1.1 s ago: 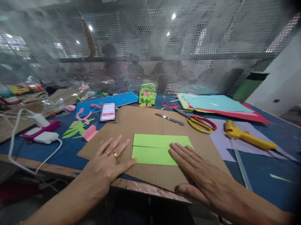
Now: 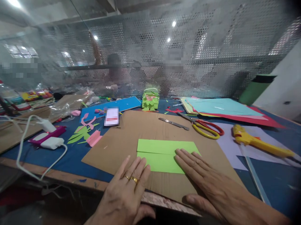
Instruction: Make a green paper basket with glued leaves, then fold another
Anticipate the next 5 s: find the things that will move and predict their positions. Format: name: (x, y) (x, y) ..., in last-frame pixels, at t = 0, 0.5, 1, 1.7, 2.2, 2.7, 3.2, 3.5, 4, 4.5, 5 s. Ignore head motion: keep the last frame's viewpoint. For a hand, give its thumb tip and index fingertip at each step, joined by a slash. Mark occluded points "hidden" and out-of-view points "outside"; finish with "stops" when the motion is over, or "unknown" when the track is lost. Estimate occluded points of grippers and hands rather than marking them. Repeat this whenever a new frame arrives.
left hand: (157, 211)/(149, 168) outside/(171, 175) (163, 219)/(147, 175) (186, 223)/(170, 171) (184, 216)/(169, 172) (174, 214)/(168, 173) (180, 216)/(168, 171) (176, 212)/(164, 171) (148, 205)/(141, 168) (180, 211)/(174, 176) (188, 224)/(174, 176)
right hand: (185, 197)/(176, 159) (187, 199)/(176, 159) (186, 198)/(175, 159) (185, 198)/(175, 159) (179, 212)/(171, 182) (205, 197)/(209, 201) (208, 190)/(202, 182) (181, 209)/(176, 175) (181, 220)/(176, 179) outside/(177, 180) (225, 212)/(226, 203)

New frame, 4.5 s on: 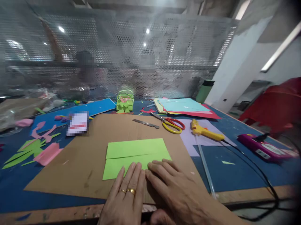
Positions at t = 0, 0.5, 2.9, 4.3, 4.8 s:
left hand: (148, 208)/(143, 175) (155, 219)/(143, 174) (115, 183)/(110, 188) (143, 199)/(148, 168) (139, 195)/(149, 171)
right hand: outside/(145, 178) (178, 196)/(181, 188) outside/(143, 198) (156, 165)/(149, 164) (179, 162)/(187, 184)

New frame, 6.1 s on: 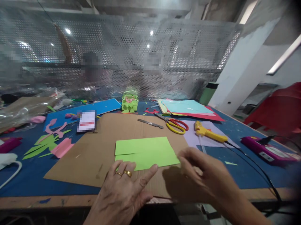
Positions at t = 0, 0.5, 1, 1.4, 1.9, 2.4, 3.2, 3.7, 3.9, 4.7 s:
left hand: (149, 188)/(157, 166) (150, 188)/(153, 164) (147, 188)/(144, 164) (146, 189)/(138, 162) (139, 198)/(127, 163) (147, 207)/(134, 171) (148, 186)/(151, 165) (162, 189)/(151, 159) (160, 174)/(148, 146) (146, 170)/(139, 147)

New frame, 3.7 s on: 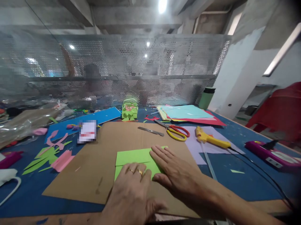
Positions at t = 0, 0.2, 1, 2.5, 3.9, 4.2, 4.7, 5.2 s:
light green paper sheet: (143, 165) (144, 165) (147, 164) (146, 164) (144, 163) (141, 165) (141, 169) (142, 179)
left hand: (165, 203)/(151, 169) (162, 186)/(149, 155) (148, 183)/(139, 157) (145, 181)/(139, 157) (142, 179)/(141, 163) (139, 175)/(139, 168) (132, 164)/(133, 159) (116, 153)/(128, 140)
right hand: (152, 178)/(149, 153) (154, 178)/(150, 153) (149, 144)/(148, 146) (157, 139)/(155, 140) (213, 202)/(201, 193) (159, 169)/(160, 175) (160, 171)/(157, 174) (176, 179)/(174, 183)

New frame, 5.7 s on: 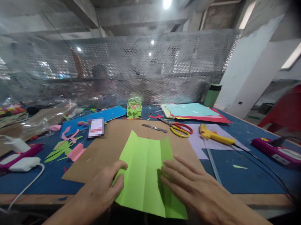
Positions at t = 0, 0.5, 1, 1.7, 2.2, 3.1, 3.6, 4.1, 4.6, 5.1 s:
light green paper sheet: (148, 173) (147, 170) (147, 169) (146, 145) (146, 150) stops
left hand: (122, 175)/(127, 168) (113, 201)/(128, 171) (117, 189)/(133, 169) (127, 145)/(122, 152) (126, 147)/(130, 139) (126, 146)/(132, 144) stops
right hand: (174, 190)/(158, 184) (178, 185)/(161, 169) (172, 188)/(164, 171) (166, 145)/(171, 150) (169, 151)/(163, 149) (172, 153)/(168, 155) stops

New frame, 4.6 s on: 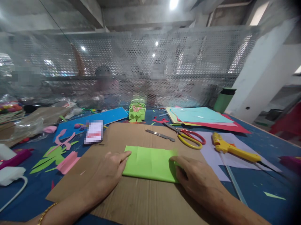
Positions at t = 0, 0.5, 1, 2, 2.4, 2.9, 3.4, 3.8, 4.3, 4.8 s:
left hand: (125, 158)/(131, 153) (125, 158)/(131, 154) (133, 161)/(130, 162) (134, 162)/(137, 168) (154, 173)/(142, 164) (146, 175)/(138, 167) (142, 173)/(137, 167) (143, 174)/(139, 167) stops
right hand: (181, 168)/(175, 170) (181, 169)/(175, 169) (181, 171)/(176, 170) (171, 170)/(174, 174) (165, 174)/(174, 172) (172, 178)/(174, 171) (190, 187)/(177, 176) (186, 215)/(165, 181) (179, 224)/(176, 199) (180, 196)/(180, 197)

